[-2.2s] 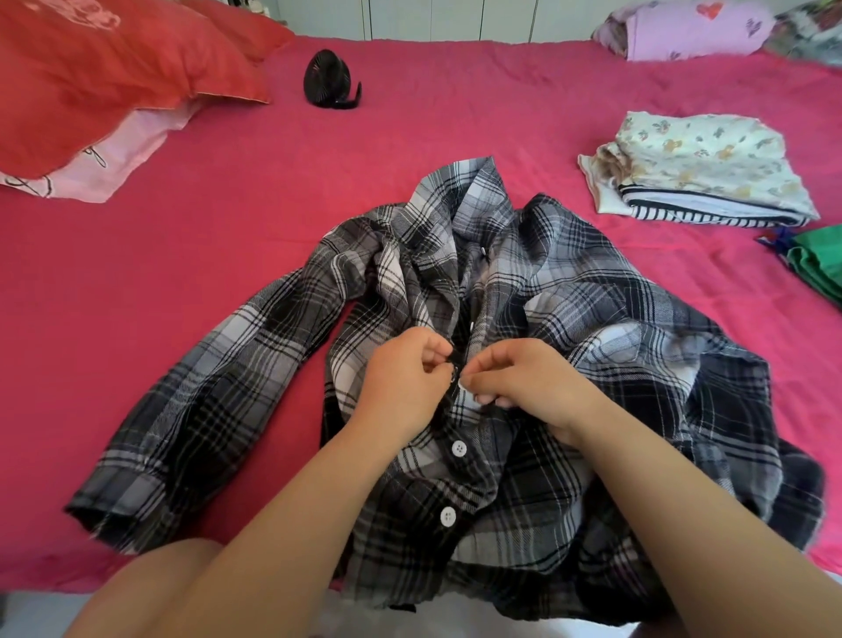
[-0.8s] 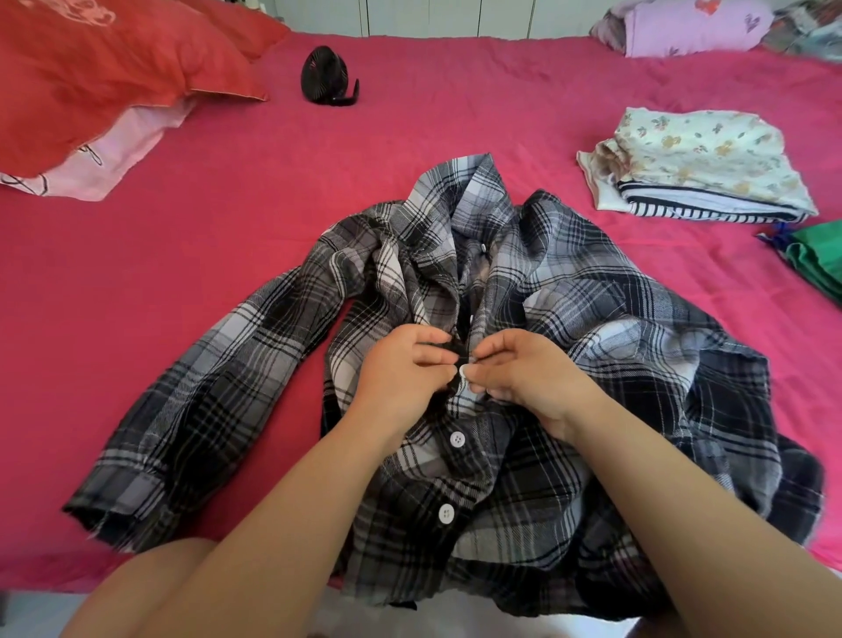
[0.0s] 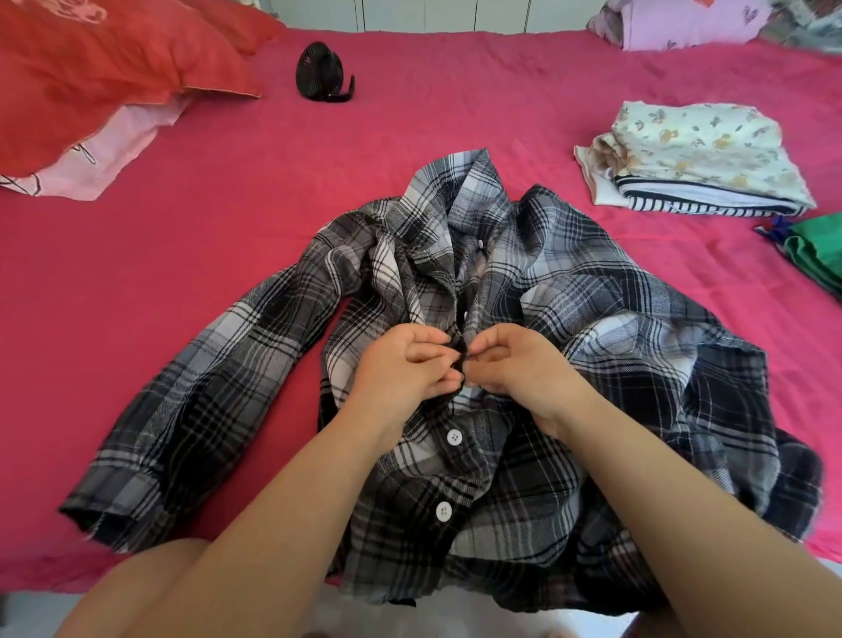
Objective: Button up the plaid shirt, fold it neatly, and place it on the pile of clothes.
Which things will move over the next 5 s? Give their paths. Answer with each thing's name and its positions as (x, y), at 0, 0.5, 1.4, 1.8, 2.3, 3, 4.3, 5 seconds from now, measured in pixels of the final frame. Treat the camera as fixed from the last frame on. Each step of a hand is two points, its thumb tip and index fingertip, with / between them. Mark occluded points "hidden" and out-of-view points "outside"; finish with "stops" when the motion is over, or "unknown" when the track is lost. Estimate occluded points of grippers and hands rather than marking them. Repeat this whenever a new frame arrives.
black and gray plaid shirt: (491, 416) (489, 416) (485, 410) (493, 416) (492, 433) stops
left hand: (451, 359)/(451, 336) (456, 358)/(457, 339) (443, 366)/(446, 341) (449, 383)/(439, 392) (469, 386)/(428, 398) (460, 377)/(452, 352) (458, 367)/(466, 349) (470, 373)/(473, 351)
right hand: (456, 369)/(466, 351) (456, 353)/(460, 351) (496, 364)/(483, 339) (535, 406)/(524, 409) (470, 383)/(475, 375) (466, 382)/(475, 379) (463, 367)/(468, 357) (468, 372)/(476, 360)

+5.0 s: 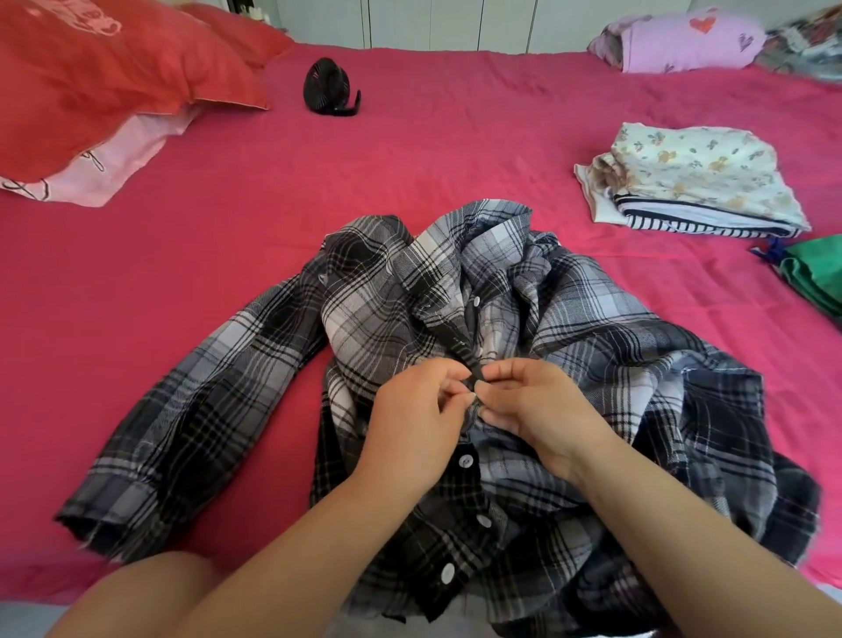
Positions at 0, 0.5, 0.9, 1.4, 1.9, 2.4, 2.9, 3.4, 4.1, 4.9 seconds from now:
left hand: (470, 387)/(473, 366) (460, 377)/(465, 358) (461, 386)/(448, 372) (466, 457)/(468, 451) (474, 379)/(454, 389) (454, 364)/(455, 353) (462, 374)/(460, 359) (460, 373)/(470, 368) (462, 374)/(469, 367) (458, 369)/(461, 373)
right hand: (468, 386)/(476, 374) (463, 389)/(469, 365) (467, 393)/(464, 357) (478, 370)/(469, 348) (484, 387)/(478, 387) (468, 370)/(477, 361) (467, 374)/(480, 367) (469, 380)/(485, 369) (469, 376)/(474, 361) (468, 374)/(480, 357)

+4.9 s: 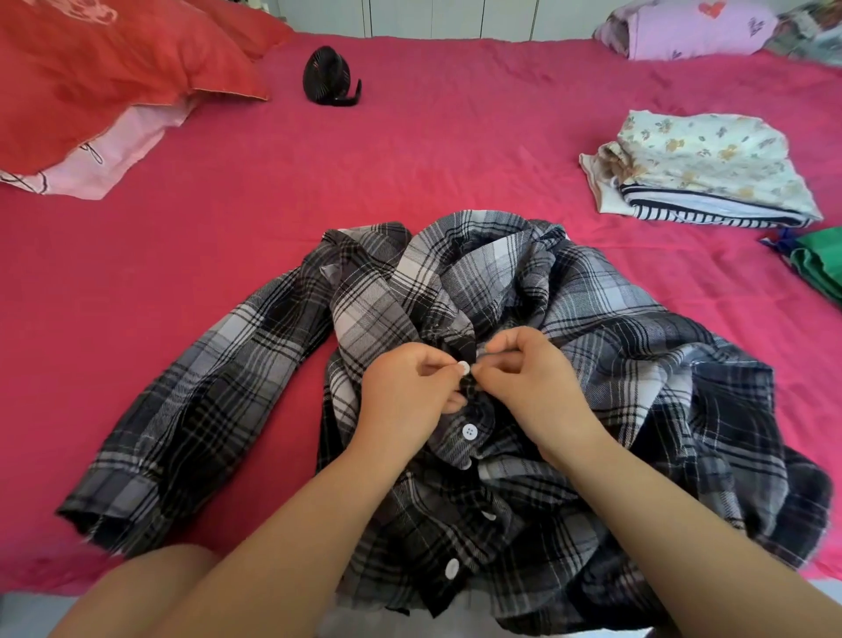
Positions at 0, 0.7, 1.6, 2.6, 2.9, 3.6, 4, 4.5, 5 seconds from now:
left hand: (461, 362)/(464, 366) (473, 366)/(448, 378) (451, 341)/(453, 358) (456, 303)/(450, 295) (473, 318)/(469, 297) (465, 324)/(473, 322) (479, 326)/(490, 316) (475, 319)/(488, 321) (481, 325)/(486, 324)
right hand: (471, 367)/(483, 350) (471, 381)/(467, 348) (479, 362)/(473, 338) (499, 319)/(509, 330) (491, 316)/(493, 308) (484, 323)/(492, 298) (495, 325)/(493, 302) (493, 325)/(500, 307) (492, 316)/(487, 315)

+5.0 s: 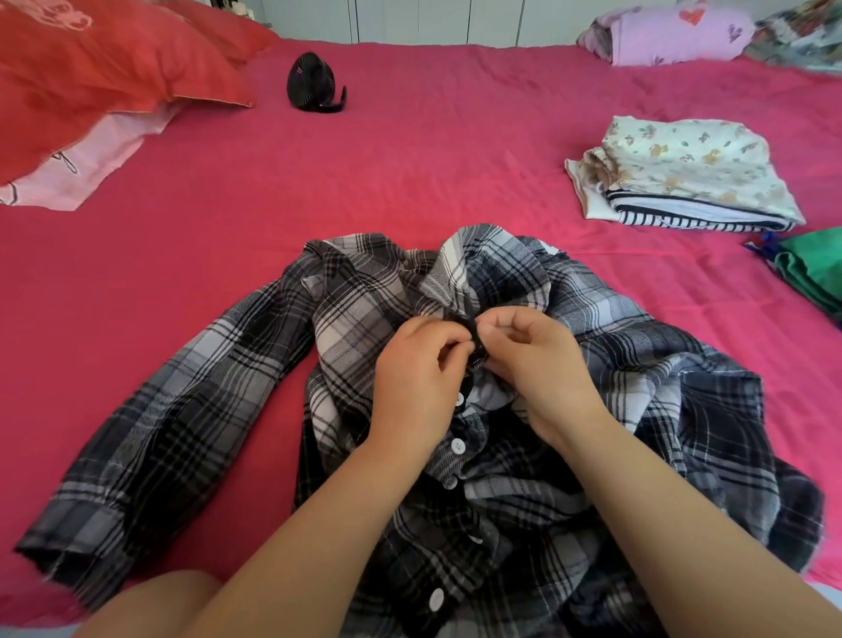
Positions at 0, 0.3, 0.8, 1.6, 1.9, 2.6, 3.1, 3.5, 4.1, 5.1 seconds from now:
black and gray plaid shirt: (485, 467) (486, 466) (485, 467) (485, 467) (485, 466) (486, 469) (484, 457) (471, 401) (452, 265) (464, 315)
left hand: (465, 339)/(470, 337) (462, 334)/(470, 328) (462, 333)/(469, 332) (454, 339)/(458, 351) (450, 336)/(454, 349) (457, 341)/(459, 342) (378, 316)/(382, 319) (402, 274)/(412, 253) (364, 46)/(349, 60) (295, 282)/(280, 257)
right hand: (477, 329)/(471, 328) (475, 338)/(477, 326) (474, 335)/(472, 321) (468, 346)/(474, 323) (467, 343)/(474, 320) (475, 341)/(473, 317) (564, 298)/(553, 268) (487, 297)/(491, 264) (544, 48)/(543, 49) (362, 354)/(357, 304)

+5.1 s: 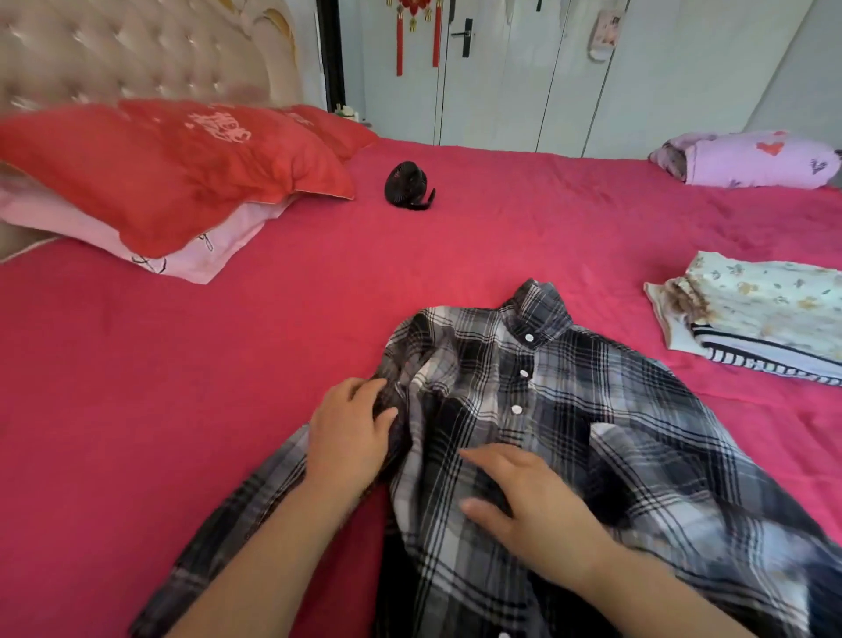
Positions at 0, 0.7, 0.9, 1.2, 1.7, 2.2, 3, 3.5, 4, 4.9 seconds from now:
black and gray plaid shirt: (553, 460) (544, 593) (545, 603) (525, 605) (528, 598) (526, 633) (529, 578) (554, 554) (552, 507) (521, 469)
left hand: (391, 400)/(379, 371) (421, 630)/(411, 543) (373, 556)/(383, 526) (344, 573)/(335, 519) outside outside (256, 471)/(249, 477) outside/(630, 597) (479, 492)/(447, 416) (361, 420)/(369, 379)
right hand: (453, 496)/(449, 436) (585, 589)/(564, 557) outside/(544, 538) outside/(542, 570) outside outside (406, 557)/(403, 517) (540, 445)/(499, 441) (509, 399)/(508, 385) (455, 362)/(449, 360)

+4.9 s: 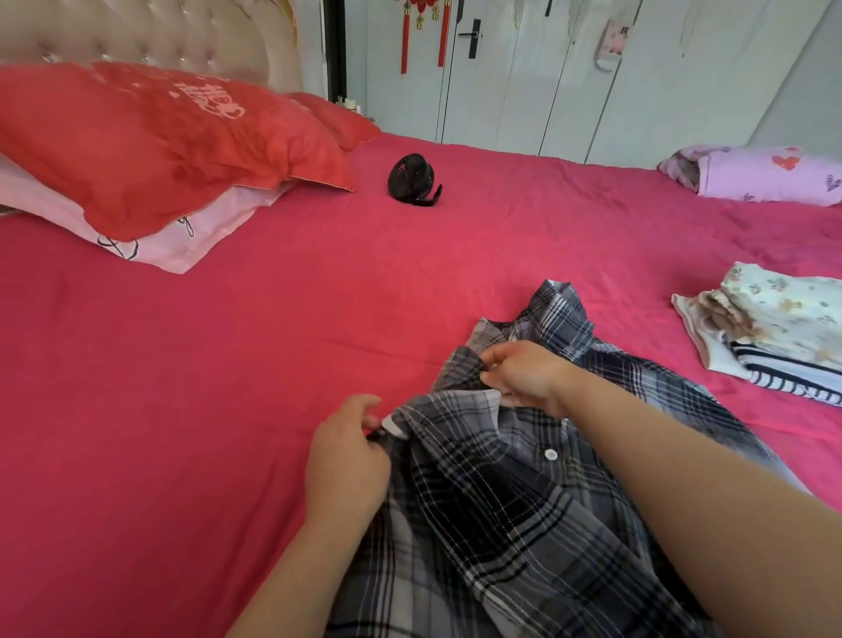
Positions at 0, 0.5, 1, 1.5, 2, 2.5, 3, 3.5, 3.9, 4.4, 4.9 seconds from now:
black and gray plaid shirt: (559, 506) (542, 482) (509, 478) (565, 563) (586, 581) (596, 631) outside (598, 627) outside (591, 635) (596, 607)
left hand: (366, 438)/(376, 388) (384, 407)/(412, 372) (333, 413)/(359, 361) (544, 551)/(519, 468) (585, 581)/(552, 495) (596, 483)/(577, 474) (685, 587)/(638, 495) (834, 609)/(753, 510) (609, 438)/(646, 454) (527, 542)/(501, 516) (550, 471)/(566, 439)
right hand: (476, 372)/(470, 369) (461, 343)/(456, 330) (412, 341)/(405, 325) (681, 444)/(661, 427) outside (652, 569)/(610, 546) outside outside outside (722, 635)/(697, 534) outside

